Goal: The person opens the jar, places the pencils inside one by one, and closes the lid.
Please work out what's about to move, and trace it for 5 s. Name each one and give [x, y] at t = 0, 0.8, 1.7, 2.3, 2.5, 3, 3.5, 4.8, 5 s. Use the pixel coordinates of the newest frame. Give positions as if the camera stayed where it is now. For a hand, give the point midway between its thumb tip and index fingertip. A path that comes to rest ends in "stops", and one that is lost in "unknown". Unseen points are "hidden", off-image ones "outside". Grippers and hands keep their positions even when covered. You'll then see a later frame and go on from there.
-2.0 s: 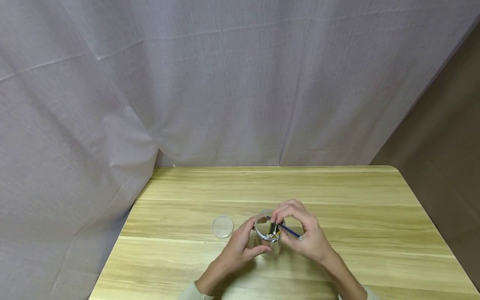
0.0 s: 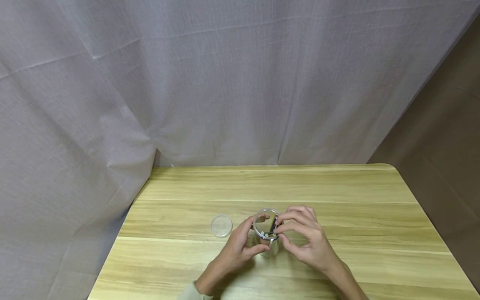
clear round plastic lid: [221, 225] [221, 225] [221, 225] [221, 225] [221, 226] [224, 220] [236, 207] [271, 223] [271, 223]
left hand: [275, 230] [275, 229] [240, 219] [232, 224] [232, 224] [234, 218] [246, 206] [281, 224] [281, 224]
right hand: [285, 233] [286, 229] [279, 230] [275, 233] stops

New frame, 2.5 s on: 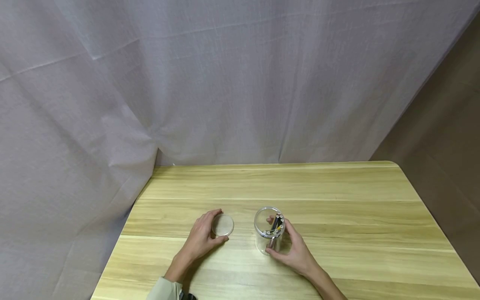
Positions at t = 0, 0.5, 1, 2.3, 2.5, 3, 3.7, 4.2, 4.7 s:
clear round plastic lid: [223, 224] [225, 219] [237, 206] [272, 222] stops
left hand: [233, 223] [235, 217] [247, 204] [282, 222] stops

